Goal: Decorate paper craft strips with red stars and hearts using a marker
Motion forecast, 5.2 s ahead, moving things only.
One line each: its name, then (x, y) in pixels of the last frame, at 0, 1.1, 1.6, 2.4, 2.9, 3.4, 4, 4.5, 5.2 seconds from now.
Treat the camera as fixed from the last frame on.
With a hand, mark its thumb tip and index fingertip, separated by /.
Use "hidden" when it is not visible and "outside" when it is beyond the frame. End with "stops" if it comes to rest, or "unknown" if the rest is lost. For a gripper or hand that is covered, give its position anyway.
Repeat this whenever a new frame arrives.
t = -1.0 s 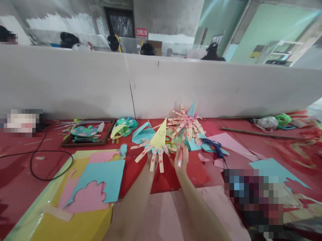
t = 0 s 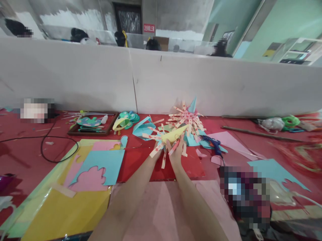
yellow paper cone craft with decorated strips: (168, 138) (169, 136) (171, 136) (168, 134) (141, 103) (143, 118) stops
red marker pen: (174, 147) (178, 148) (176, 149) (185, 148) (179, 146) (174, 147) (167, 148) stops
left hand: (165, 136)/(166, 134) (173, 138)/(165, 128) (174, 139)/(169, 129) (169, 136)/(165, 129) (144, 105)/(134, 96) (153, 141)/(152, 137) (153, 144)/(151, 141) (153, 145)/(154, 144) (152, 143)/(155, 138)
right hand: (168, 140)/(180, 132) (178, 143)/(182, 134) (176, 142)/(179, 133) (183, 142)/(191, 135) (179, 141)/(185, 133) unknown

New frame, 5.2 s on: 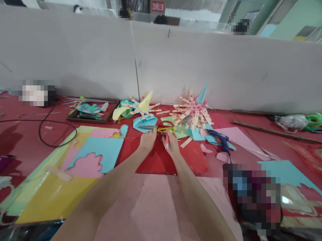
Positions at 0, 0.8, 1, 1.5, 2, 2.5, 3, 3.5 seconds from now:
red marker pen: (167, 141) (178, 136) (179, 136) (183, 138) (168, 143) (186, 143) (188, 141) (188, 138)
long light blue paper strip: hidden (159, 126) (161, 125) (167, 126) (164, 134) (172, 127) (171, 126) (173, 131)
left hand: (152, 134)/(155, 130) (152, 126)/(151, 124) (151, 126)/(150, 124) (154, 124)/(151, 126) (165, 138)/(164, 137) (159, 129)/(159, 125) (159, 132)/(160, 132) (161, 134)/(164, 131)
right hand: (163, 137)/(161, 134) (174, 128)/(173, 128) (173, 128)/(174, 128) (180, 130)/(181, 127) (163, 134)/(162, 130) (176, 129)/(175, 128) (179, 128)/(177, 127) (186, 128)/(186, 127)

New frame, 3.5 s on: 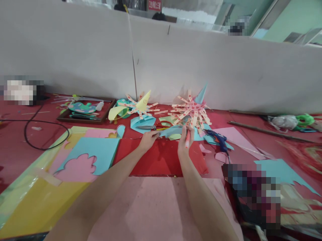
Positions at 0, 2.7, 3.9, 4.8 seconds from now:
red marker pen: (188, 138) (191, 147) (200, 148) (171, 148)
long light blue paper strip: (172, 131) (167, 147) (173, 146) (168, 149)
left hand: (159, 134)/(163, 131) (175, 163)/(173, 151) stops
right hand: (185, 128)/(185, 126) (193, 139)/(191, 136) (199, 140)/(206, 135) (172, 143)/(168, 139)

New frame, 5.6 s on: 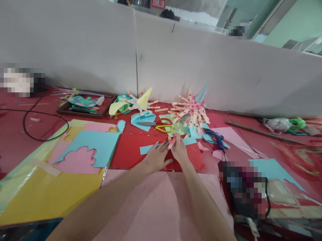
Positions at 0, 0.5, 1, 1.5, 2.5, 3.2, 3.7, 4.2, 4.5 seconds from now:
red marker pen: (172, 143) (171, 143) (175, 143) (174, 143) (166, 138) (172, 139) (171, 139) (175, 150) (175, 153)
long light blue paper strip: (168, 145) (168, 145) (172, 144) (172, 145) (174, 144) stops
left hand: (172, 160)/(171, 145) (172, 164)/(168, 150) (176, 166)/(172, 151) (175, 166)/(169, 151) (162, 170)/(158, 157) (162, 171)/(162, 160) (160, 173)/(154, 157) (160, 171)/(156, 157) (159, 169)/(155, 160)
right hand: (169, 138)/(171, 135) (170, 138)/(170, 136) (175, 137)/(173, 136) (174, 138)/(173, 136) (158, 133)/(159, 141) (158, 135)/(159, 144) (158, 135)/(159, 144) (157, 139)/(158, 148) (157, 140)/(158, 148)

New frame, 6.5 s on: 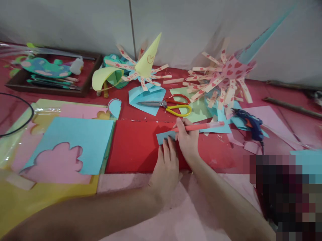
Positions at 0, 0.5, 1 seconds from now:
red marker pen: (198, 127) (200, 141) (188, 129)
right hand: (179, 119)/(176, 128) (173, 125)/(173, 135) (167, 122)/(173, 132)

